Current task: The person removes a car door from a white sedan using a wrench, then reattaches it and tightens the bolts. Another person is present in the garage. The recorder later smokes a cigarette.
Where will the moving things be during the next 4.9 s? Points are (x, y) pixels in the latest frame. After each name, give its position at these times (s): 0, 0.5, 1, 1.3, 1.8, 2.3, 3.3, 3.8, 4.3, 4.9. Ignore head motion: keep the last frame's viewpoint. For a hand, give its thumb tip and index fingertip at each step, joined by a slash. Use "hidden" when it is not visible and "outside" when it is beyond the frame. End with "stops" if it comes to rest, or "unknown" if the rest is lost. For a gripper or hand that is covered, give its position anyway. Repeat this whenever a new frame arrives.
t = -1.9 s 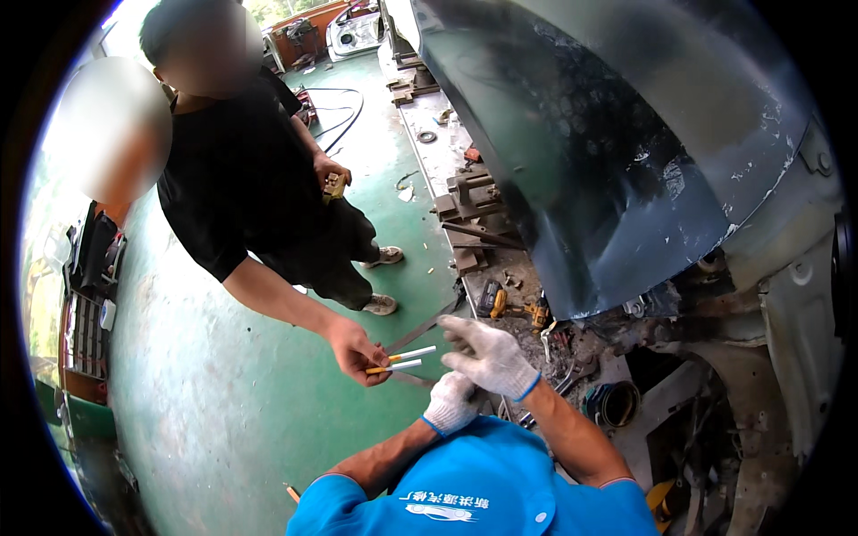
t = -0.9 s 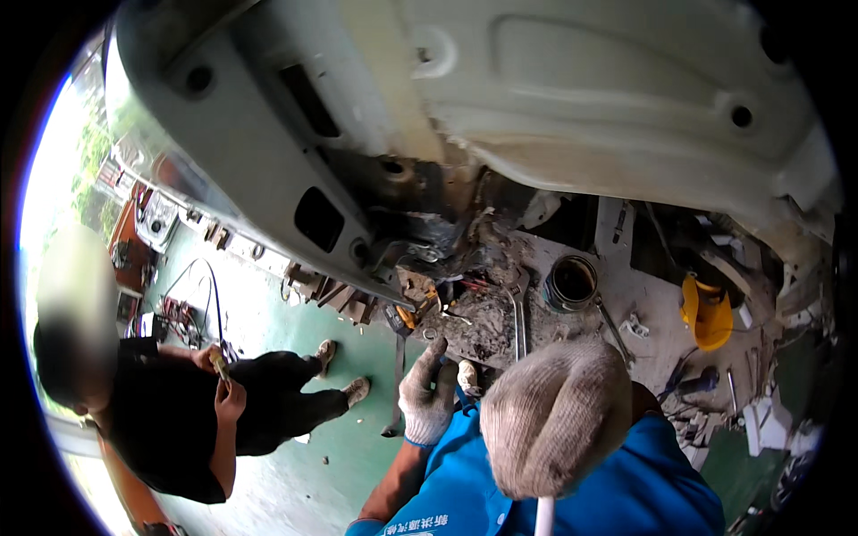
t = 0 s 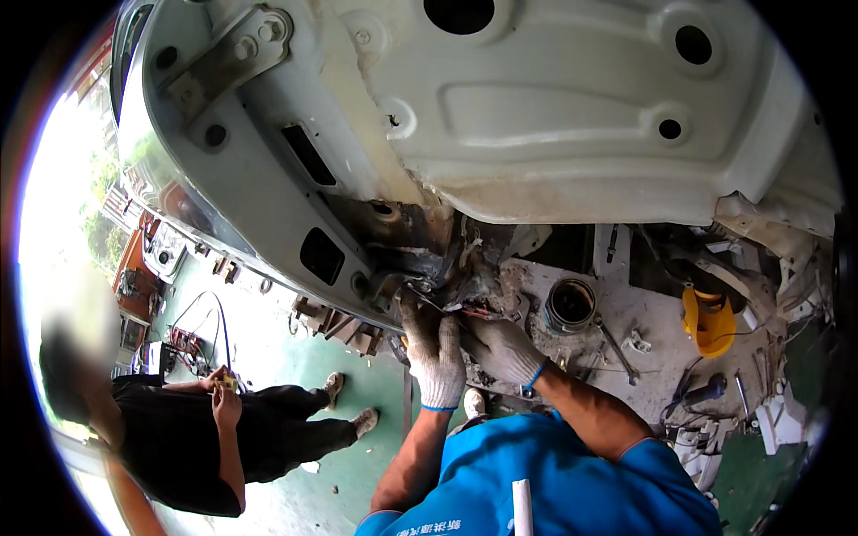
small silver wrench: (428, 300) (436, 299) (434, 307) (435, 307) (427, 308) (420, 308) (438, 313) (450, 316) (458, 302) (450, 312)
left hand: (446, 319)/(412, 289) (448, 316)/(410, 287) (452, 323)/(412, 292) (452, 321)/(412, 288) (452, 323)/(414, 297) (448, 322)/(407, 296) (458, 311)/(411, 285) (468, 330)/(422, 298) (473, 322)/(428, 290) (462, 335)/(419, 306)
right hand: (459, 334)/(466, 330) (459, 331)/(459, 322) (446, 333)/(440, 319) (439, 322)/(430, 315) (423, 336)/(417, 321) (422, 335)/(418, 311) (438, 330)/(438, 312) (470, 338)/(466, 317) (486, 321)/(485, 307) (469, 332)/(462, 317)

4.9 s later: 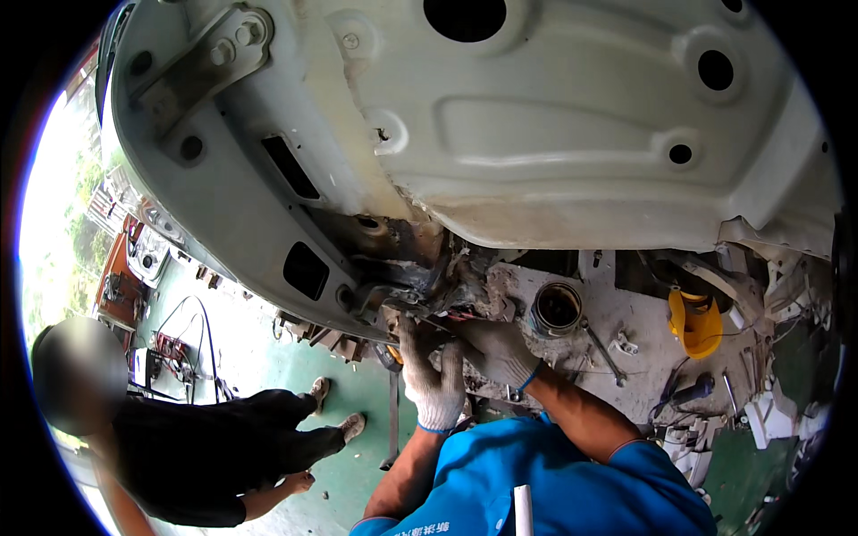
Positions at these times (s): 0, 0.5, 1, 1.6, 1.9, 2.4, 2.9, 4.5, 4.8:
small silver wrench: (437, 326) (487, 377) (530, 386) (526, 366) stops
socket wrench with black grip: hidden hidden hidden (580, 376) (571, 376) (590, 382) (466, 398) (383, 392) (385, 397)
left hand: (450, 347)/(405, 318) (475, 385)/(475, 374) (473, 424)/(460, 413) (432, 509)/(433, 508) (439, 519)/(438, 519) (417, 471)/(411, 465) (438, 379)/(458, 371) (386, 354)/(406, 372) (376, 365)/(427, 368)
right hand: (457, 343)/(449, 327) (517, 369)/(509, 358) (524, 372)/(524, 374) (579, 392)/(584, 393) (568, 388)/(579, 386) (583, 387)/(582, 393) (459, 437)/(479, 401) (430, 462)/(434, 431) (431, 459)/(447, 445)

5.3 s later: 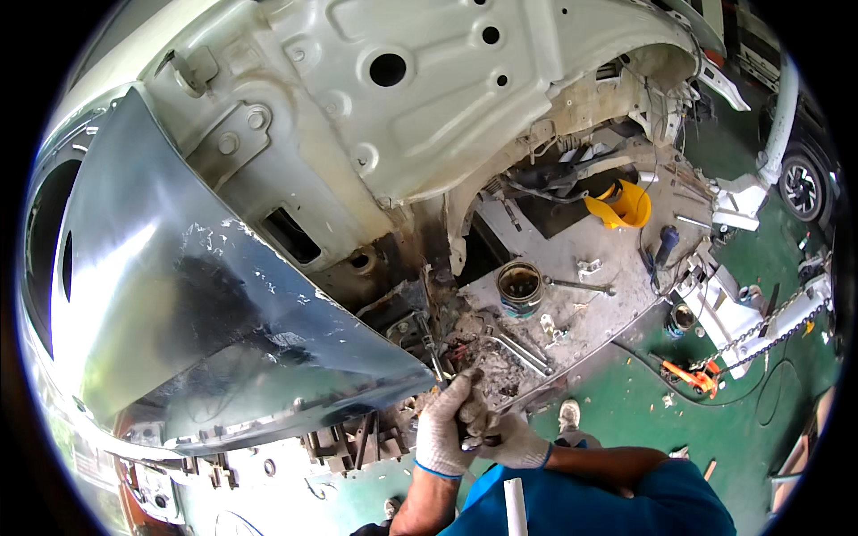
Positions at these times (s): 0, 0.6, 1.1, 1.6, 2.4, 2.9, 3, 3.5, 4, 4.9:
dark unpainted car door: (188, 308) (188, 308) (188, 308) (188, 308) (188, 308) (188, 308) (188, 308) (180, 361) (185, 352) (227, 258)
socket wrench with black grip: (454, 402) (453, 397) (453, 397) (456, 387) (486, 414) (578, 380) (584, 365) (580, 323) (587, 323) (587, 323)
left hand: (461, 379)/(477, 375) (438, 379)/(459, 361) (453, 377)/(470, 370) (449, 376)/(465, 365) (477, 390)/(484, 380) (530, 418)/(518, 412) (523, 419)/(509, 414) (423, 396)/(399, 396) (423, 377)/(401, 382) (457, 492)/(452, 492)
right hand: (475, 449)/(487, 442) (516, 428)/(524, 419) (499, 439)/(504, 426) (491, 434)/(498, 431) (514, 447)/(508, 432) (555, 405)/(564, 414) (566, 389)/(575, 392) (581, 343)/(585, 339) (579, 379)/(581, 372) (502, 433)/(499, 425)

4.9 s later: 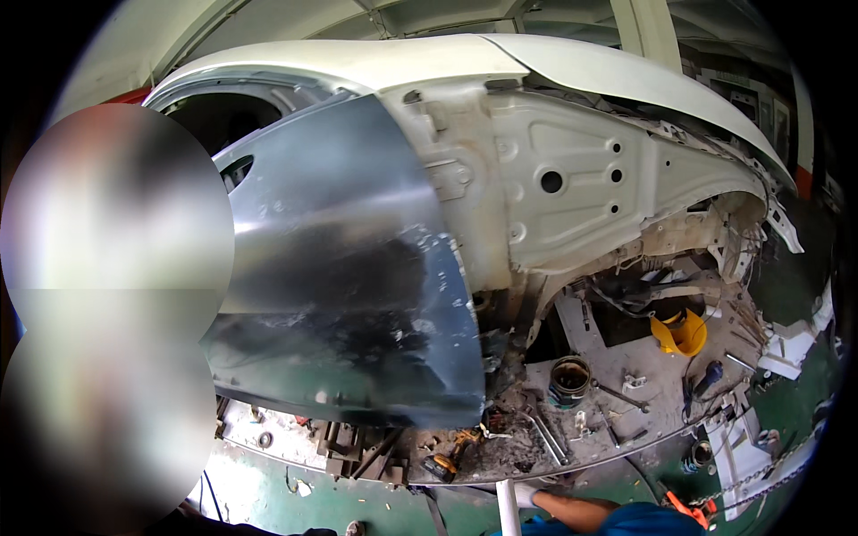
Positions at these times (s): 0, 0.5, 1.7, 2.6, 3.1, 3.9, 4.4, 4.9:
dark unpainted car door: (335, 268) (276, 373) (241, 298) (268, 307) (258, 307) (261, 296) (268, 299) (268, 297)
left hand: outside outside (242, 459)/(250, 462) (214, 412)/(221, 408) (211, 414)/(210, 415) stops
right hand: (496, 505)/(496, 499) (365, 423)/(358, 406) (302, 481)/(307, 481) (299, 533)/outside outside (315, 523)/(319, 526) (320, 528)/(325, 531) (318, 532)/(324, 534)

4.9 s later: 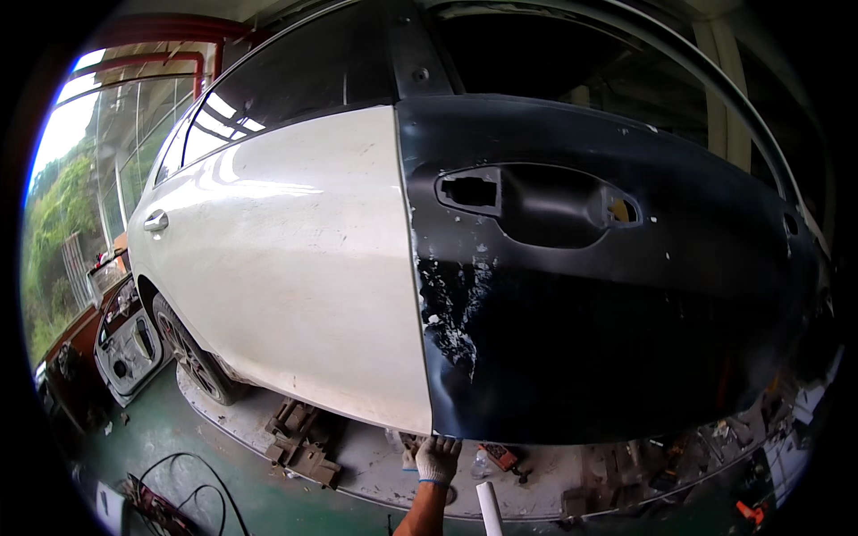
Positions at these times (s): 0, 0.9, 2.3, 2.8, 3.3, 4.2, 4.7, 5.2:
dark unpainted car door: (597, 288) (616, 269) (628, 279) (614, 262) (613, 276) (620, 272) (633, 277) (677, 292)
left hand: (431, 435)/(436, 434) (435, 435)/(439, 435) (438, 441)/(440, 443) (436, 437)/(439, 431) (436, 438)/(441, 430) (440, 438)/(445, 430) (433, 443)/(444, 432) (432, 464)/(445, 464)
right hand: outside (553, 97)/(563, 73) (540, 88)/(547, 67) (529, 98)/(533, 78) (525, 101)/(540, 84) (538, 96)/(548, 71) unknown

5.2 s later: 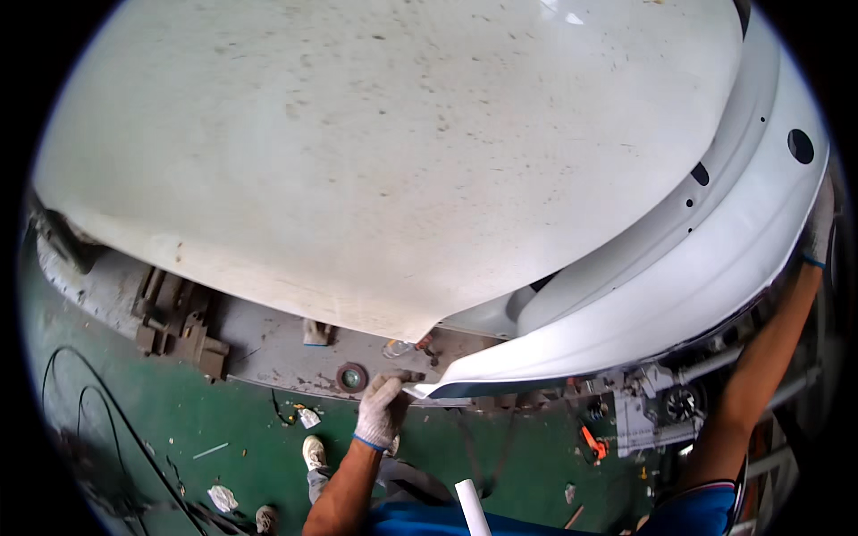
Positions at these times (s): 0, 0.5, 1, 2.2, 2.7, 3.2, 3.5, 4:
dark unpainted car door: (697, 281) (706, 403) (712, 426) (673, 291) (570, 240) (560, 203) (497, 133) (497, 133)
left hand: (393, 380)/(405, 377) (411, 444)/(411, 449) (430, 496)/(431, 495) (392, 376)/(403, 375) (371, 318)/(390, 324) (324, 285)/(347, 285) (363, 349)/(380, 367) (480, 433)/(472, 441)

